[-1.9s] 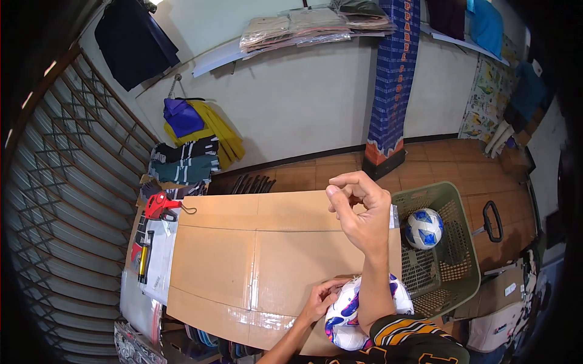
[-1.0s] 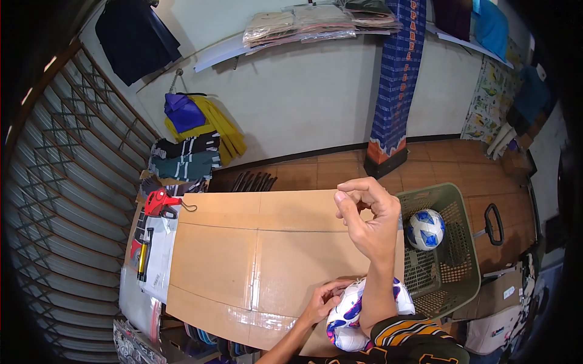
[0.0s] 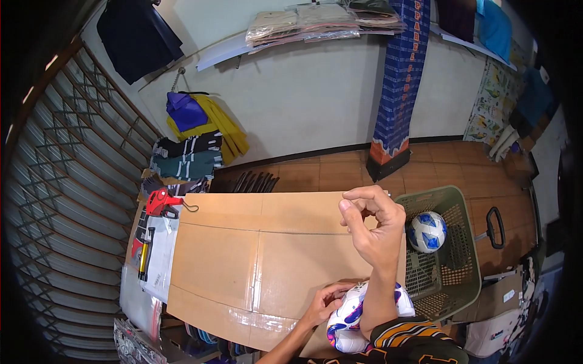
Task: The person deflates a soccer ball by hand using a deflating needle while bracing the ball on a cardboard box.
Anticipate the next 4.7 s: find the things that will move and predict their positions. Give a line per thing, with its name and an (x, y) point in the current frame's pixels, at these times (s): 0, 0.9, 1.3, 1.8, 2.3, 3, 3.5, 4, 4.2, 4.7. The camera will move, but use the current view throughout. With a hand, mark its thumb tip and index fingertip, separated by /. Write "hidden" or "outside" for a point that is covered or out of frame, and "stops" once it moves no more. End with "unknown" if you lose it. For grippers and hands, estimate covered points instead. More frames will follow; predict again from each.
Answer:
white soccer ball with pink and purple pattern: (364, 317) (364, 316) (364, 318) (369, 319) (378, 324) (371, 315) stops
left hand: (342, 302)/(354, 285) (343, 309)/(351, 286) (353, 339)/(338, 297) (344, 328)/(341, 293) (371, 337)/(371, 331) (367, 325)/(361, 322) (369, 326)/(362, 322) (368, 329)/(357, 330) stops
right hand: (343, 202)/(345, 197) (343, 205)/(346, 198) (342, 206)/(343, 201) (322, 212)/(322, 210) (385, 329)/(387, 324) (376, 316)/(379, 314) (373, 316)/(376, 314) (370, 318)/(373, 315) stops

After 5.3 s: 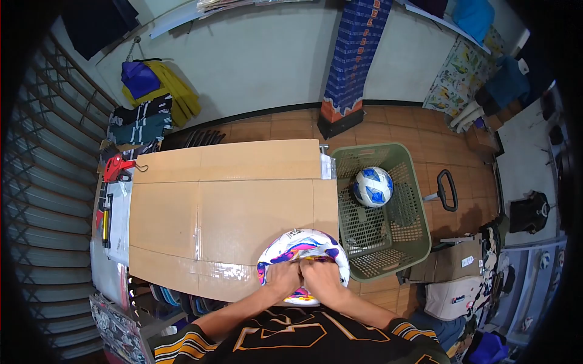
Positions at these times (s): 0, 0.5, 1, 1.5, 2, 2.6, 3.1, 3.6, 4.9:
white soccer ball with pink and purple pattern: (303, 265) (306, 267) (306, 268) (305, 268) (306, 266) (307, 265) (297, 243) (294, 240) (254, 241)
small metal deflating needle: (301, 225) (301, 225) (301, 225) (301, 225) (301, 225) (301, 225) (267, 211) hidden hidden
left hand: (306, 272)/(300, 268) (306, 271)/(304, 270) (302, 273)/(300, 274) (303, 273)/(300, 274) (305, 270)/(303, 268) (297, 284)/(296, 279) (264, 215)/(269, 211) (254, 212)/(257, 216) (208, 225)/(209, 229)
right hand: (305, 271)/(306, 267) (307, 274)/(309, 272) (305, 276)/(308, 275) (305, 276)/(307, 276) (305, 274)/(308, 272) (305, 265)/(308, 259) (296, 250)/(286, 237) (294, 251)/(281, 235) (257, 254)/(239, 237)

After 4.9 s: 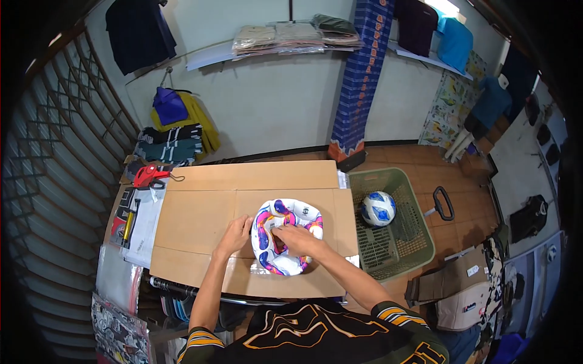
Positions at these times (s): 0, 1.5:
white soccer ball with pink and purple pattern: (287, 237) (257, 236)
left hand: (251, 218)/(248, 225) (149, 221)/(145, 219)
right hand: (289, 249)/(274, 233) (252, 245)/(247, 237)

